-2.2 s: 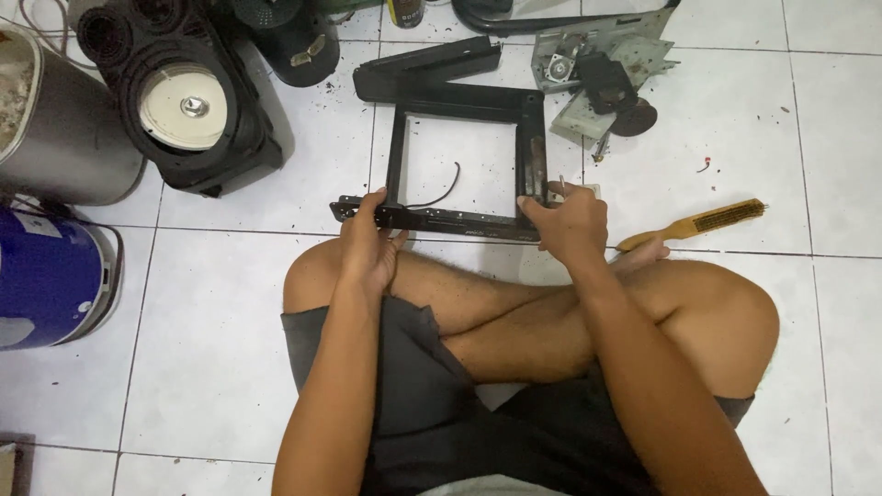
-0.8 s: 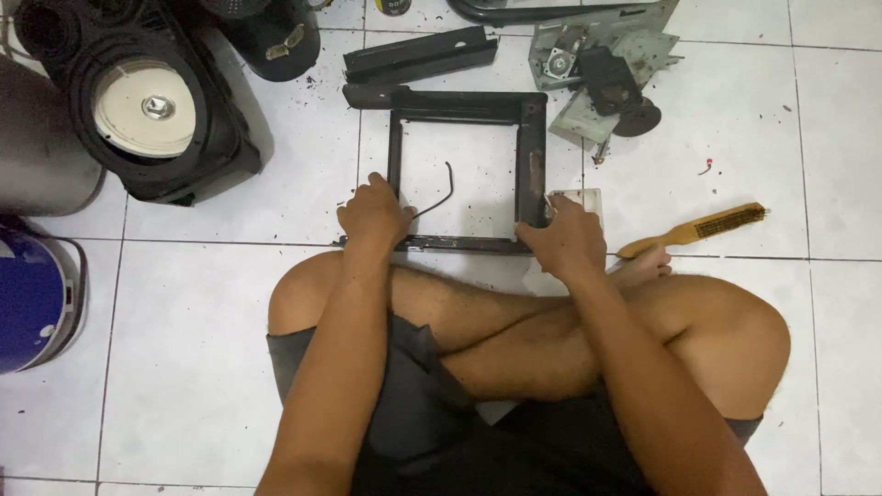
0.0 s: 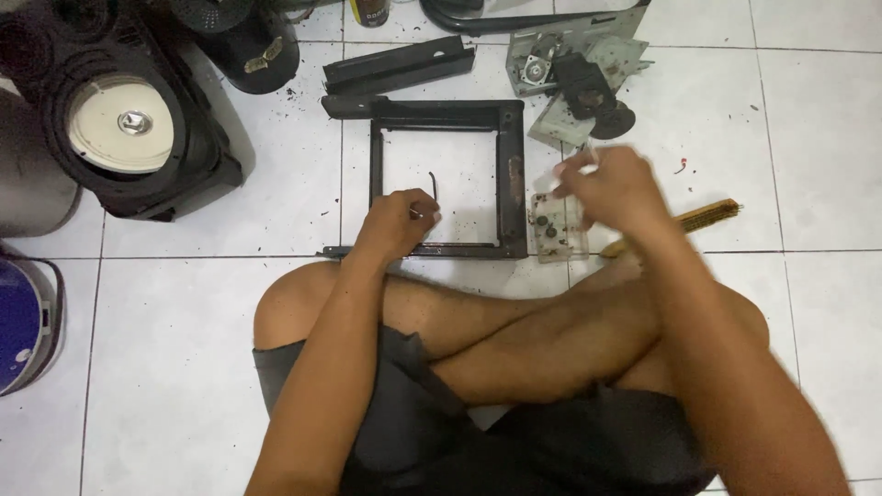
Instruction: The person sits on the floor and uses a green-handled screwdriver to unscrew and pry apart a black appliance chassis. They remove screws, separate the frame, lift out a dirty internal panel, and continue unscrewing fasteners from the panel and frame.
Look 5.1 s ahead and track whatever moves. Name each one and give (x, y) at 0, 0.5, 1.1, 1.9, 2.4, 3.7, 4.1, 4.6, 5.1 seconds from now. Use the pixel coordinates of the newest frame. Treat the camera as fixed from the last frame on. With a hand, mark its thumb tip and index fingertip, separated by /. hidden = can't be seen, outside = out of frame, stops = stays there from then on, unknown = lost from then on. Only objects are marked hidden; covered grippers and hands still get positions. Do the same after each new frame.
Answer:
green-handled screwdriver: (574, 200) (611, 185) (598, 173) (634, 198) (536, 262) (526, 246) (525, 248) (527, 253) (527, 257)
rusty grey metal panel: (579, 105) (579, 105) (581, 107) (631, 85) (454, 157) (443, 187) (441, 185) (448, 187) (452, 183)
left hand: (430, 222)/(435, 211) (428, 220)/(433, 211) (429, 219)/(432, 212) (416, 207)/(423, 207) (404, 140)/(416, 142) (410, 168)/(420, 165) (412, 164)/(419, 158) (421, 182)/(423, 172) (433, 215)/(427, 192)
right hand: (565, 177)/(561, 178) (584, 148)/(596, 153) (580, 133)/(581, 139) (626, 146)/(626, 143) (489, 228)/(491, 220) (476, 224)/(470, 218) (475, 228)/(469, 216) (471, 234)/(474, 227) (483, 235)/(477, 224)

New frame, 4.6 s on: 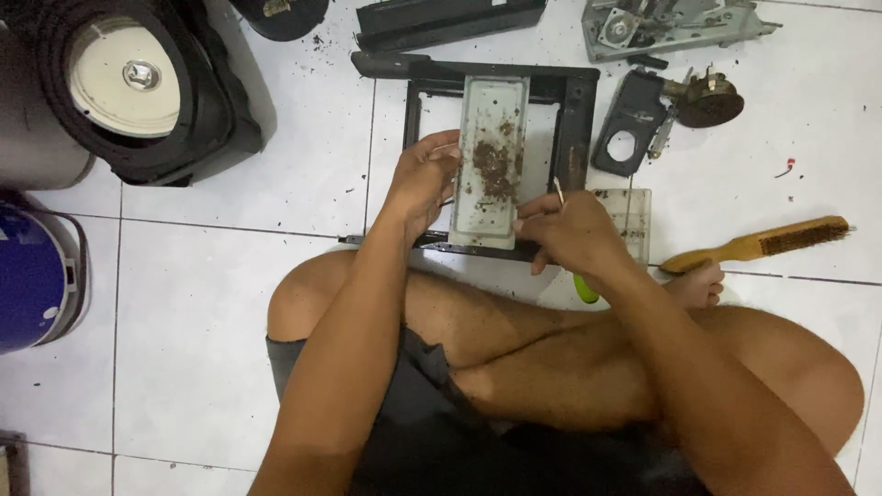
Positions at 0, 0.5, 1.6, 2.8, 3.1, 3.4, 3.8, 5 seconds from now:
green-handled screwdriver: (576, 255) (574, 258) (567, 270) (567, 265) (568, 265) (570, 262) (570, 260) (531, 221)
rusty grey metal panel: (489, 163) (494, 159) (493, 163) (471, 160) (456, 150) (446, 151) (446, 156) (456, 158)
left hand: (457, 155)/(461, 140) (468, 196)/(464, 165) (461, 200)/(462, 180) (456, 186)/(450, 178) (435, 181)/(429, 170) (421, 184)/(416, 173) (425, 191)/(422, 179) (420, 180)/(417, 176)
right hand: (511, 226)/(516, 214) (525, 228)/(519, 211) (523, 247)/(515, 238) (514, 234)/(509, 218) (515, 233)/(508, 219) (516, 234)/(514, 221) (519, 232)/(516, 220) (485, 192)/(489, 183)

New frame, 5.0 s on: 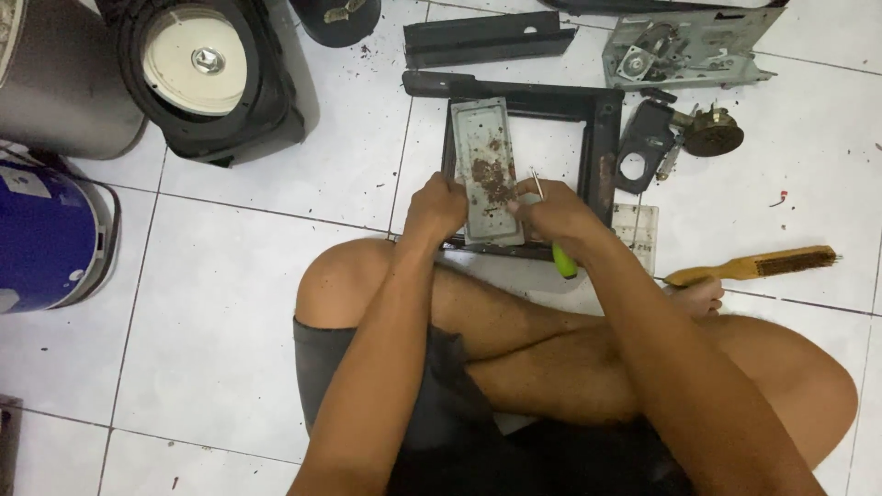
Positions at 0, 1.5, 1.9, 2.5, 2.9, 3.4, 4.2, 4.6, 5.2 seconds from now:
black rectangular chassis frame: (526, 169) (535, 181) (541, 192) (541, 192) (541, 192) (541, 192) (544, 186) stops
green-handled screwdriver: (554, 234) (525, 253) (568, 242) (594, 259) (574, 248) (574, 239) (572, 250) (563, 253) (550, 255)
rusty grey metal panel: (487, 171) (512, 177) (505, 182) (513, 196) (522, 199) (534, 183) (522, 176) (516, 179) (528, 176)
left hand: (451, 189)/(446, 186) (454, 167)/(435, 164) (449, 155)/(461, 165) (510, 191)/(493, 187) (507, 193)/(492, 188) (500, 229)/(497, 217) (473, 200)/(473, 195) (466, 189)/(468, 186) (475, 182)/(476, 175)
right hand: (514, 204)/(516, 197) (497, 212)/(496, 219) (527, 202)/(524, 208) (548, 205)/(555, 201) (545, 203)/(547, 198) (561, 189)/(556, 182) (518, 209)/(525, 208) (513, 223)/(512, 222) (520, 217)/(520, 218)

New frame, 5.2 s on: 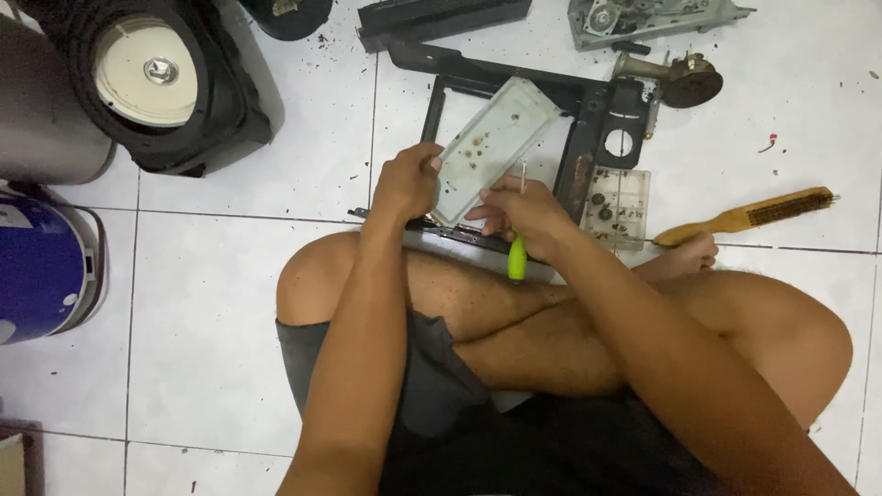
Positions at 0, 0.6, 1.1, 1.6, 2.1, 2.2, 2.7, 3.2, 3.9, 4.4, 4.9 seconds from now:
green-handled screwdriver: (520, 230) (530, 226) (541, 223) (546, 218) (548, 207) (547, 208) (556, 212) (564, 215) (552, 213) stops
rusty grey metal panel: (491, 150) (496, 157) (502, 153) (502, 158) (498, 145) (500, 144) (505, 150) (502, 163) (509, 156) stops
left hand: (437, 163)/(440, 155) (454, 202)/(461, 191) (469, 211)/(463, 203) (480, 218)/(465, 226) (483, 215)/(474, 201) (487, 215)/(475, 199) (483, 212)/(484, 205) (485, 226)/(482, 221) (484, 97)/(492, 55) (473, 73)/(465, 95) (480, 67)/(493, 78)
right hand: (485, 194)/(486, 195) (510, 190)/(515, 179) (519, 189)/(518, 177) (520, 191)/(517, 183) (523, 174)/(525, 160) (522, 173)/(524, 159) (529, 186)/(528, 171) (526, 212)/(527, 197) (535, 199)/(529, 190) (532, 188)/(523, 180) (529, 196)/(524, 194)

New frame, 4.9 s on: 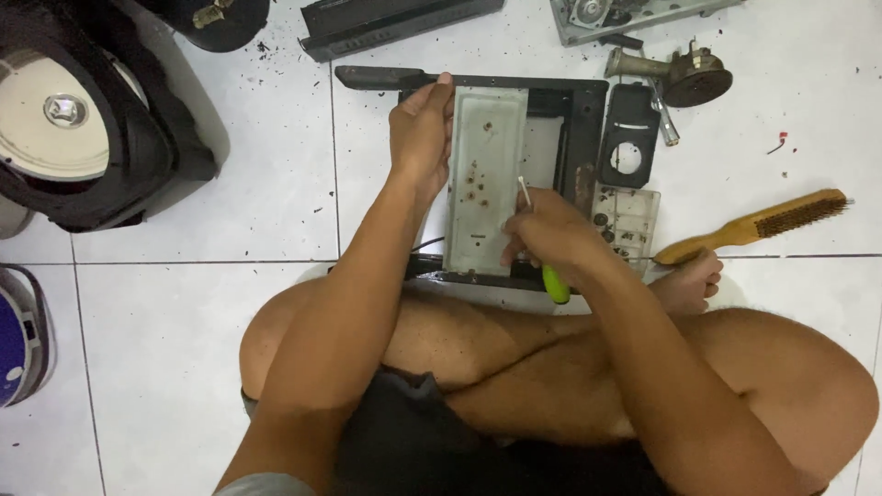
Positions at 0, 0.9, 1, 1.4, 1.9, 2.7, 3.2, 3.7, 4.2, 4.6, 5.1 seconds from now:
black rectangular chassis frame: (499, 182) (506, 175) (507, 174) (502, 179) (501, 180) (500, 178) (502, 175) (504, 164) stops
green-handled screwdriver: (543, 251) (545, 208) (546, 206) (544, 205) (540, 207) (540, 205) (542, 205) (555, 203) (730, 148) (706, 195) (688, 153)
rusty grey metal panel: (487, 182) (494, 175) (495, 174) (492, 179) (491, 180) (489, 178) (491, 177) (499, 166) stops
left hand: (445, 80)/(463, 90) (449, 69)/(470, 90) (452, 65)/(470, 86) (451, 67)/(472, 88) (465, 63)/(482, 90) (471, 68)/(477, 89) (473, 70)/(484, 92) (475, 60)/(483, 86) stops
right hand: (511, 228)/(506, 226) (525, 165)/(514, 154) (529, 165)/(517, 154) (526, 155)/(513, 146) (521, 154)/(514, 146) (522, 153)/(509, 145) (521, 152)/(512, 145) (527, 152)/(526, 139) (701, 159)/(686, 169) (667, 182)/(675, 183) (676, 179)/(685, 180)

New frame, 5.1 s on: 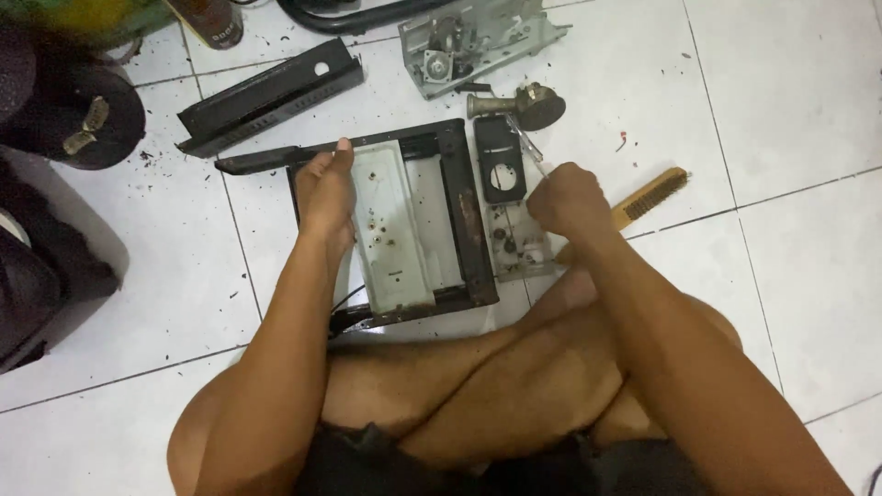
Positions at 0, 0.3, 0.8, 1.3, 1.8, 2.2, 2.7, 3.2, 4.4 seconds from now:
black rectangular chassis frame: (395, 225) (397, 223) (396, 225) (393, 223) (388, 225) (388, 222) (395, 220) (392, 225) (374, 238)
green-handled screwdriver: (547, 179) (549, 174) (552, 178) (547, 181) (542, 179) (566, 167) (550, 174) (521, 168) (355, 139)
rusty grey metal panel: (389, 227) (388, 226) (390, 228) (388, 226) (383, 227) (384, 225) (388, 223) (385, 230) (370, 240)
left hand: (345, 142)/(357, 164) (347, 140)/(358, 161) (346, 142)/(361, 160) (340, 139)/(354, 157) (338, 140)/(351, 163) (340, 138)/(352, 160) (342, 137)/(359, 151) (343, 138)/(353, 160) (325, 136)/(336, 163)
right hand: (544, 202)/(553, 201) (532, 202)/(550, 202) (538, 197)/(549, 203) (530, 198)/(541, 202) (533, 194)/(545, 199) (544, 194)/(555, 196) (540, 188)/(545, 197) (496, 187)/(502, 189) (341, 137)/(352, 139)

